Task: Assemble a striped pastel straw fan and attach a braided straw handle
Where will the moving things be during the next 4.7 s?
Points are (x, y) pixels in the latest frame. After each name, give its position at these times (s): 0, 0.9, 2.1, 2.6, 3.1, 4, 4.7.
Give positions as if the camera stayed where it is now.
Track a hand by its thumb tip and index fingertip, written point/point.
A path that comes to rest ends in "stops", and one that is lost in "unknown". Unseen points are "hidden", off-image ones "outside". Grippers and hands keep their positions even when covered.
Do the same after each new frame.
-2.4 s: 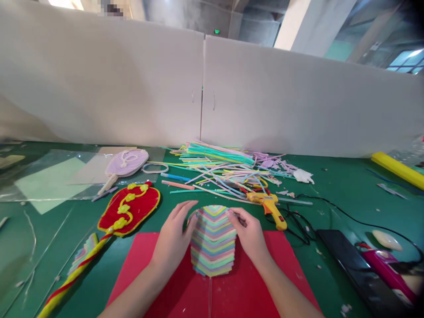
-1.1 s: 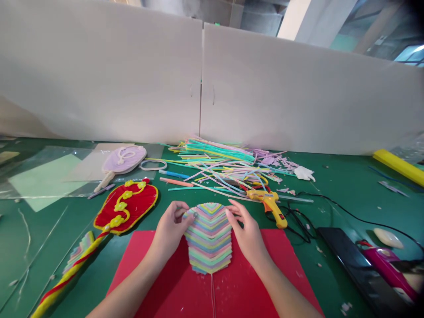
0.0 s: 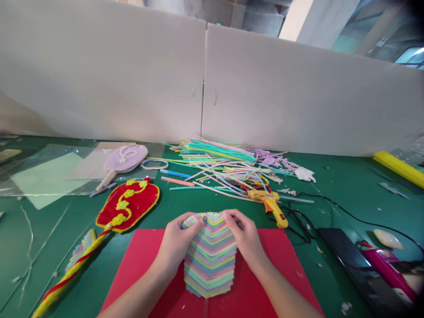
striped pastel fan with wire stem: (210, 254) (211, 257) (214, 211) (213, 209) (235, 196) (239, 192) (231, 191)
left hand: (207, 219)/(205, 220) (208, 218)/(208, 218) (208, 221)/(213, 216) (206, 220)/(212, 216) (212, 245)/(228, 237) (217, 230)/(221, 228) (222, 234)/(221, 245)
right hand: (225, 216)/(222, 223) (226, 217)/(222, 223) (232, 212)/(224, 202) (225, 218)/(222, 203) (242, 205)/(243, 191) (234, 211)/(244, 191) (236, 214)/(224, 204)

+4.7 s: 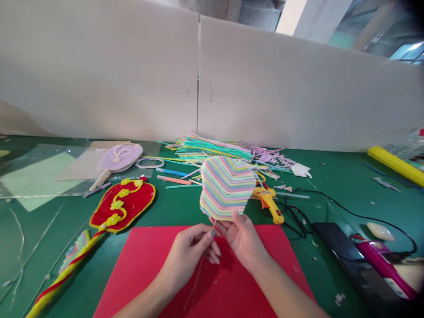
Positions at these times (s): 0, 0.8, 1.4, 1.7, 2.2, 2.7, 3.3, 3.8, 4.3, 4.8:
striped pastel fan with wire stem: (227, 188) (236, 187) (236, 186) (237, 186) (234, 184) (229, 186) (228, 187) (226, 188) (227, 188) (231, 186)
left hand: (217, 231)/(217, 242) (215, 262)/(228, 253) (217, 269)/(226, 262) (218, 271)/(228, 263) (220, 263)/(224, 263) (219, 240)/(218, 254) (220, 240)/(221, 246) (219, 237)/(217, 258) (220, 236)/(216, 255) (213, 236)/(211, 252)
right hand: (231, 211)/(220, 202) (232, 206)/(230, 196) (232, 206)/(229, 199) (232, 206)/(229, 198) (228, 210)/(223, 204) (224, 213)/(220, 206) (222, 215)/(218, 204) (221, 215)/(217, 202) (221, 215)/(217, 201) (222, 220)/(214, 208)

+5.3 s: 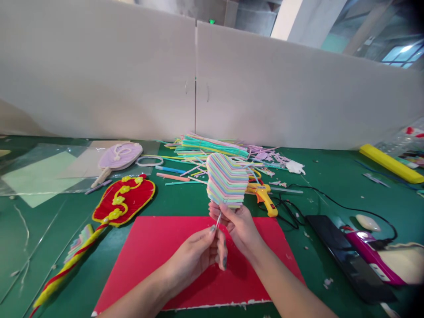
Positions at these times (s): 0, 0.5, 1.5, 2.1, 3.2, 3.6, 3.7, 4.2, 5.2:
striped pastel fan with wire stem: (227, 180) (224, 180) (226, 180) (230, 178) (227, 181) (227, 181) (227, 181) (227, 182) (200, 196)
left hand: (216, 230)/(221, 246) (219, 236)/(215, 260) (222, 241)/(214, 258) (220, 232)/(227, 250) (216, 231)/(214, 248) (214, 231)/(213, 248) (214, 231)/(213, 248) (213, 232)/(213, 248) (202, 212)/(207, 216)
right hand: (222, 205)/(217, 201) (221, 208)/(216, 203) (224, 206)/(219, 202) (223, 205)/(217, 200) (217, 207)/(213, 202) (218, 207)/(213, 202) (218, 206)/(213, 201) (218, 206)/(214, 199) (208, 226)/(203, 216)

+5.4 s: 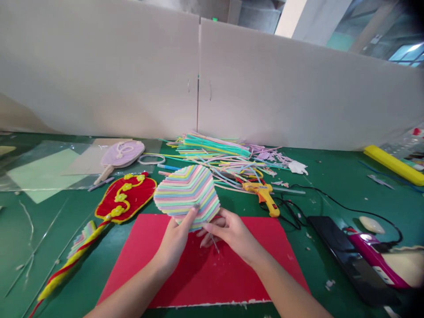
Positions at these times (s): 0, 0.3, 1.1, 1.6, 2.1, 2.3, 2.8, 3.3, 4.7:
striped pastel fan with wire stem: (189, 196) (180, 197) (188, 211) (185, 217) (183, 218) (183, 219) (179, 222) (187, 208) (181, 196)
left hand: (196, 206)/(199, 205) (190, 204)/(195, 201) (202, 219)/(204, 215) (202, 216)/(203, 215) (201, 215)/(203, 217) (201, 217)/(204, 218) (203, 223)/(205, 223) (205, 228)/(208, 224) (189, 204)/(187, 193)
right hand: (205, 226)/(202, 219) (207, 223)/(204, 228) (221, 213)/(215, 216) (219, 216)/(214, 219) (217, 218)/(214, 221) (217, 218)/(214, 221) (216, 219)/(211, 223) (220, 211)/(216, 214) (216, 217)/(213, 223)

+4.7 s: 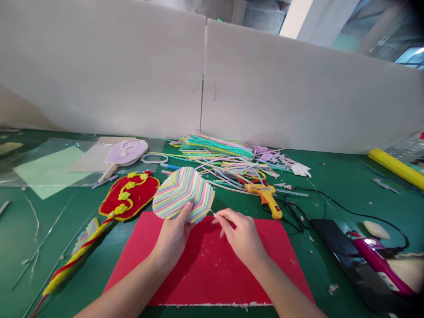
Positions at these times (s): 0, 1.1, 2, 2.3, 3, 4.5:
left hand: (192, 204)/(190, 192) (190, 201)/(192, 195) (190, 202)/(191, 194) (193, 202)/(192, 191) (200, 206)/(196, 189) (201, 208)/(199, 198)
right hand: (219, 217)/(216, 223) (221, 214)/(214, 214) (229, 213)/(216, 209) (226, 213)/(216, 211) (223, 213)/(220, 224) (216, 217)/(210, 224)

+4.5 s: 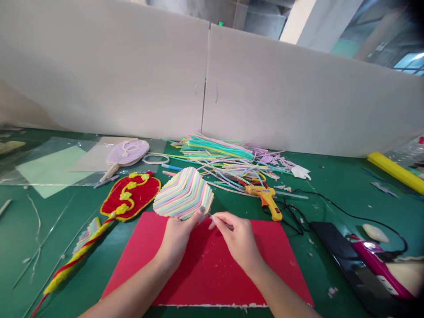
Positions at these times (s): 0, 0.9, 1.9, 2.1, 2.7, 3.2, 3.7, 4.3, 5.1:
striped pastel fan with wire stem: (184, 195) (183, 193) (180, 197) (182, 197) (218, 221) (213, 221) (240, 194) (230, 194) (230, 194)
left hand: (203, 209)/(200, 199) (203, 208)/(199, 195) (198, 207)/(190, 193) (199, 206)/(192, 192) (223, 233)/(224, 216) (214, 220)/(213, 214) (221, 225)/(222, 235) (215, 221)/(214, 234) (208, 227)/(210, 234)
right hand: (217, 218)/(211, 225) (218, 217)/(211, 222) (217, 218)/(211, 218) (217, 217)/(212, 219) (231, 209)/(223, 203) (224, 214)/(220, 208) (250, 194)/(250, 185) (223, 209)/(225, 194) (219, 211)/(222, 198)

